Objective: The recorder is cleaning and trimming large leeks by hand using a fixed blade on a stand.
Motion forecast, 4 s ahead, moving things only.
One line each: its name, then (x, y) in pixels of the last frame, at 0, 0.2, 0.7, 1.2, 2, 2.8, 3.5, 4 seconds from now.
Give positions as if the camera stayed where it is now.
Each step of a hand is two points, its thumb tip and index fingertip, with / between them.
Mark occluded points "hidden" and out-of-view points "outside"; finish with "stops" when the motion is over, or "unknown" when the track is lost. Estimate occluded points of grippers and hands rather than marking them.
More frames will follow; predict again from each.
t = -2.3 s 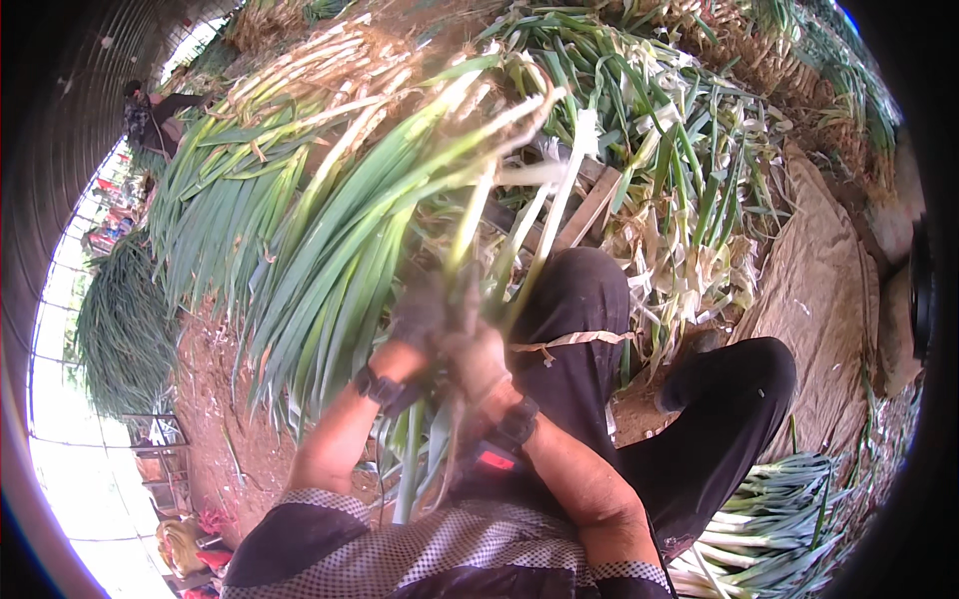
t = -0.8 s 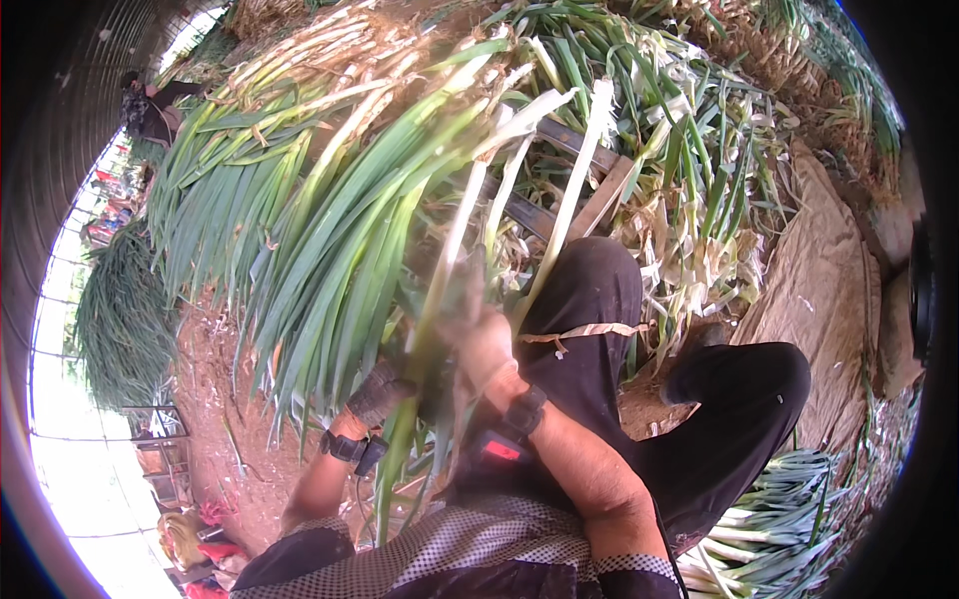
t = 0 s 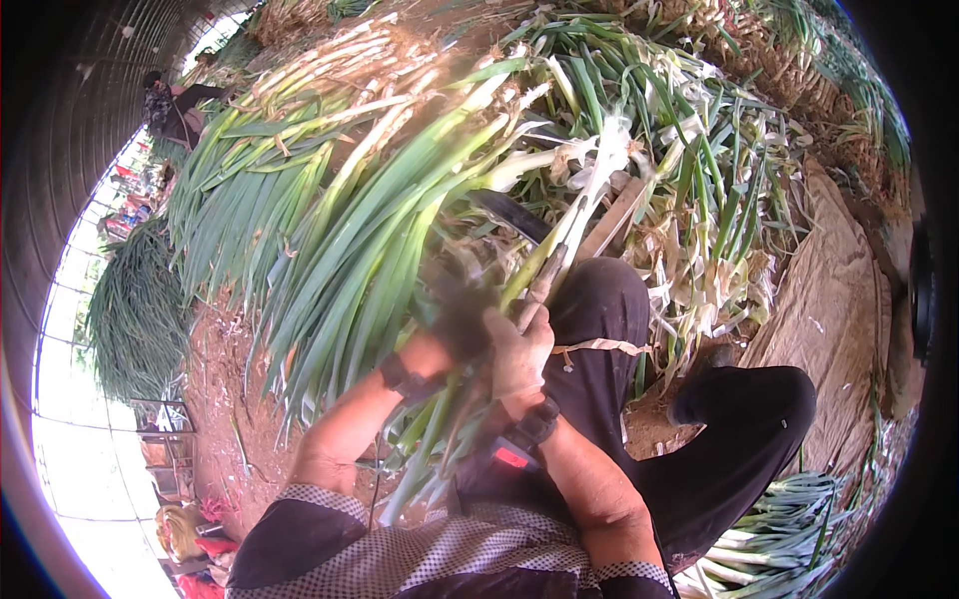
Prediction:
air nozzle gun with hose: (535, 297) (516, 293) (463, 300) (479, 296) (491, 300) (478, 307) (463, 282) (464, 270)
leek: (518, 285) (544, 280) stops
slender leek: hidden hidden (452, 170) (444, 184) (469, 263) (451, 293) (438, 310) (420, 317)
left hand: (488, 324)/(488, 316) (464, 273)/(458, 255) (423, 195)/(418, 177) (435, 198)/(424, 181) (448, 314)/(457, 288) (443, 352)/(440, 337) (429, 401)/(415, 373) (412, 395)/(405, 375)
right hand: (496, 310)/(513, 299) (481, 324)/(495, 312) (446, 359)/(446, 332) (445, 339)/(452, 327) (459, 332)/(460, 324) (448, 342)/(454, 331) (431, 312)/(441, 311) (437, 296)/(444, 292)

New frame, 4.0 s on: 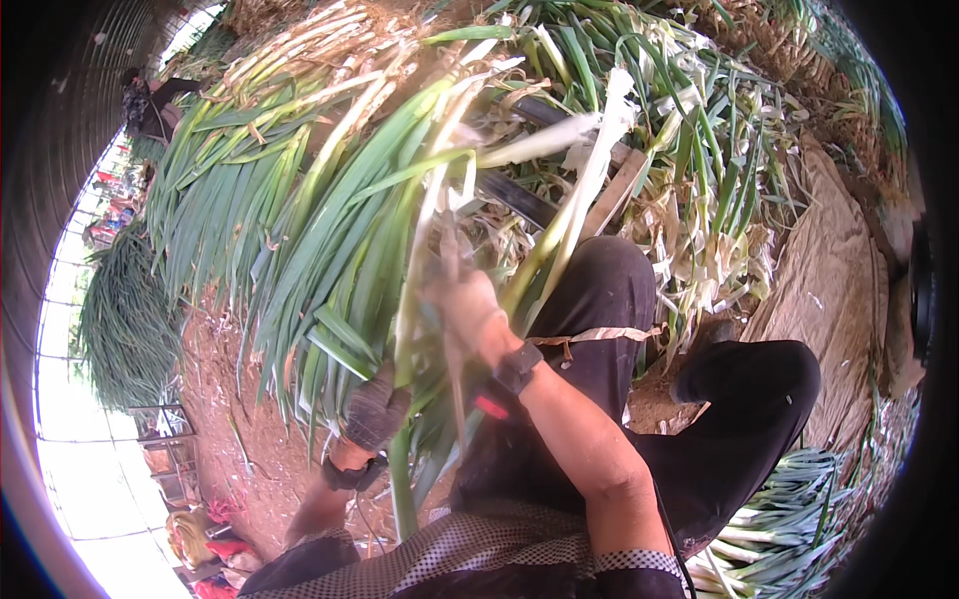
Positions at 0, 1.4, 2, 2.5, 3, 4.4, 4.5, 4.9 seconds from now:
air nozzle gun with hose: (451, 255) (491, 264) (502, 254) (525, 265) (492, 276) (432, 279) (441, 277) (432, 297)
slender leek: (408, 307) (453, 299) (467, 307) (487, 323) (509, 269) (527, 241) stops
leek: hidden hidden hidden hidden hidden (408, 178) (418, 179) (409, 200)
left hand: (406, 391)/(397, 369) (422, 395)/(417, 378) (436, 391)/(427, 372) (450, 338)/(449, 322) (480, 292)/(481, 267) (385, 228)/(379, 212) (392, 223)/(389, 214) (399, 227)/(391, 216)
right hand: (423, 285)/(432, 279) (463, 285)/(466, 276) (470, 278)/(474, 278) (492, 292)/(489, 278) (458, 307)/(469, 281) (404, 322)/(411, 319) (414, 317)/(423, 314) (405, 343)/(415, 335)

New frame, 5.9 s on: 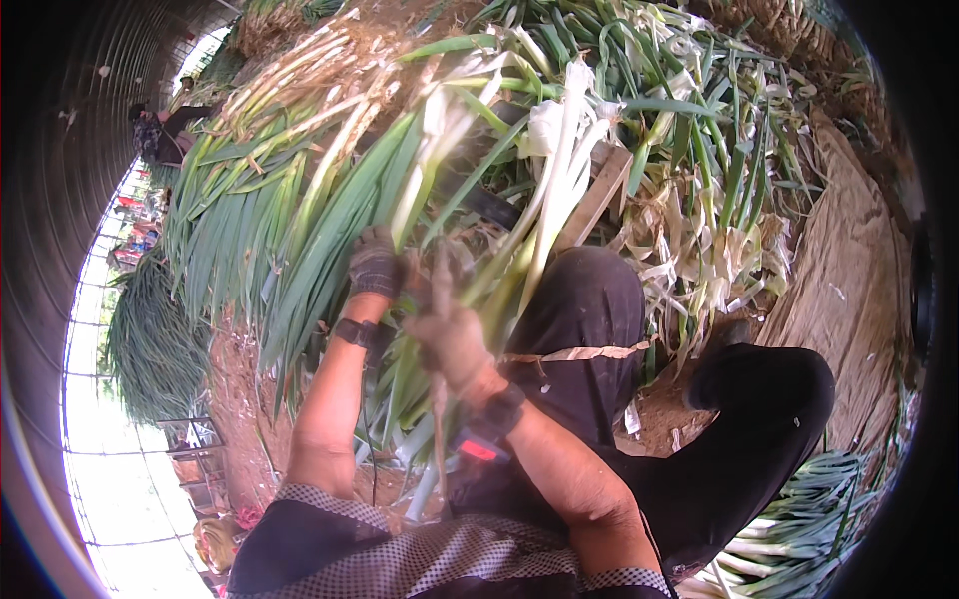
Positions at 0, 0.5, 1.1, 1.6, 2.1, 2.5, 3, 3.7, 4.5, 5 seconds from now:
air nozzle gun with hose: (441, 288) (436, 278) (428, 277) (426, 268) (431, 260) (464, 252) (474, 254) (487, 251) (431, 290) (431, 284)
leek: (405, 214) (390, 278) (366, 281) (366, 289) (373, 292) (408, 282) (430, 278) (421, 229) (409, 247) (409, 247)
leek: hidden hidden hidden hidden hidden hidden hidden (409, 197) (390, 248) (384, 287)
left hand: (397, 248)/(382, 231) (406, 329)/(382, 310) (415, 310)/(406, 308) (404, 342)/(410, 328) (406, 346)/(412, 334) (419, 365)/(426, 350) (426, 359)/(431, 349) (462, 242)/(465, 235) (393, 280)/(382, 267) (384, 354)/(373, 331)
right hand: (411, 321)/(417, 314) (408, 314)/(409, 306) (408, 316)/(408, 311) (408, 292)/(409, 291) (406, 286)/(410, 285) (431, 276)/(436, 278) (438, 283)/(442, 286) (445, 278)/(451, 272) (403, 328)/(407, 329) (409, 316)/(415, 322)

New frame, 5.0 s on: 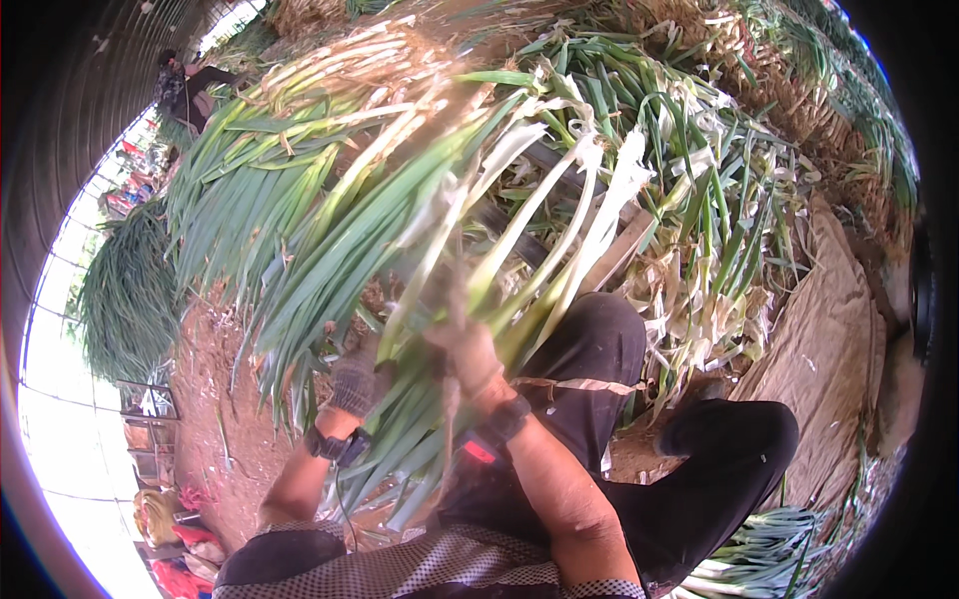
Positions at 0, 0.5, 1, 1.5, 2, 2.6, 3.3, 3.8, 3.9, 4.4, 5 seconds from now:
air nozzle gun with hose: (457, 302) (471, 292) (479, 284) (460, 277) (465, 282) (524, 289) (482, 287) (467, 293) (464, 294) (437, 309) (442, 306)
leek: (411, 297) (427, 305) (431, 304) (418, 311) (417, 314) (466, 288) (475, 269) stops
thick leek: hidden hidden hidden hidden hidden (453, 185) (432, 202) (429, 244) (427, 248) (411, 240) (428, 245)
left hand: (388, 361)/(381, 337) (386, 403)/(381, 374) (370, 399)/(373, 380) (365, 402)/(368, 396) (366, 401)/(371, 397) (436, 362)/(443, 337) (387, 208)/(369, 187) (388, 326)/(388, 316) (378, 356)/(375, 343) (395, 269)/(389, 250) (429, 274)/(410, 255)
right hand: (431, 330)/(433, 336) (443, 315)/(442, 315) (445, 310)/(449, 315) (434, 293)/(436, 298) (441, 303)/(438, 310) (476, 320)/(487, 297) (447, 327)/(449, 324) (437, 324)/(438, 322) (433, 328)/(435, 329) (412, 344)/(415, 345) (416, 344)/(425, 346)

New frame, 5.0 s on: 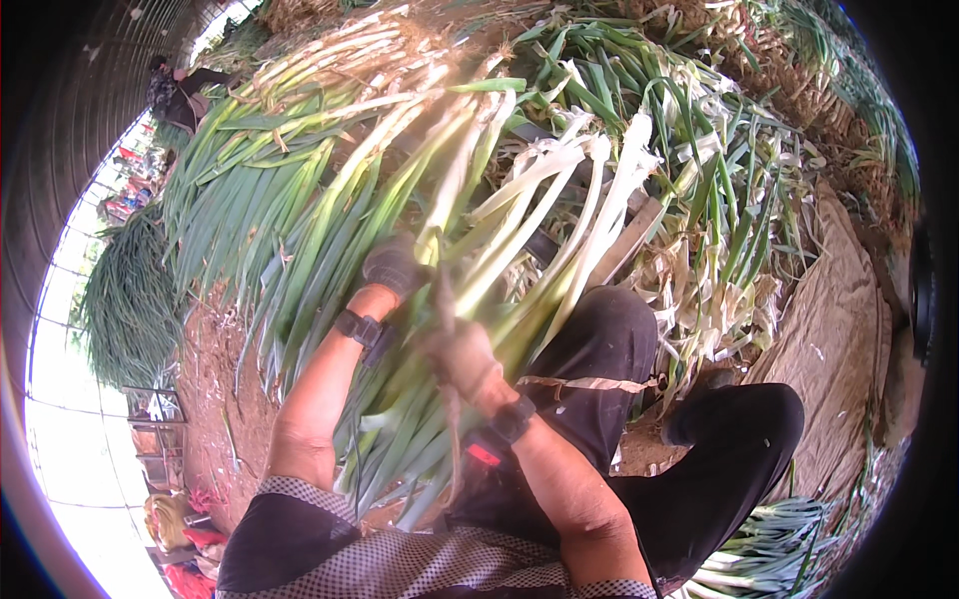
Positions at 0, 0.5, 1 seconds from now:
thick leek: (429, 240) (414, 217) (407, 271)
left hand: (430, 268)/(410, 249) (411, 243)/(397, 226) (403, 308)/(389, 284)

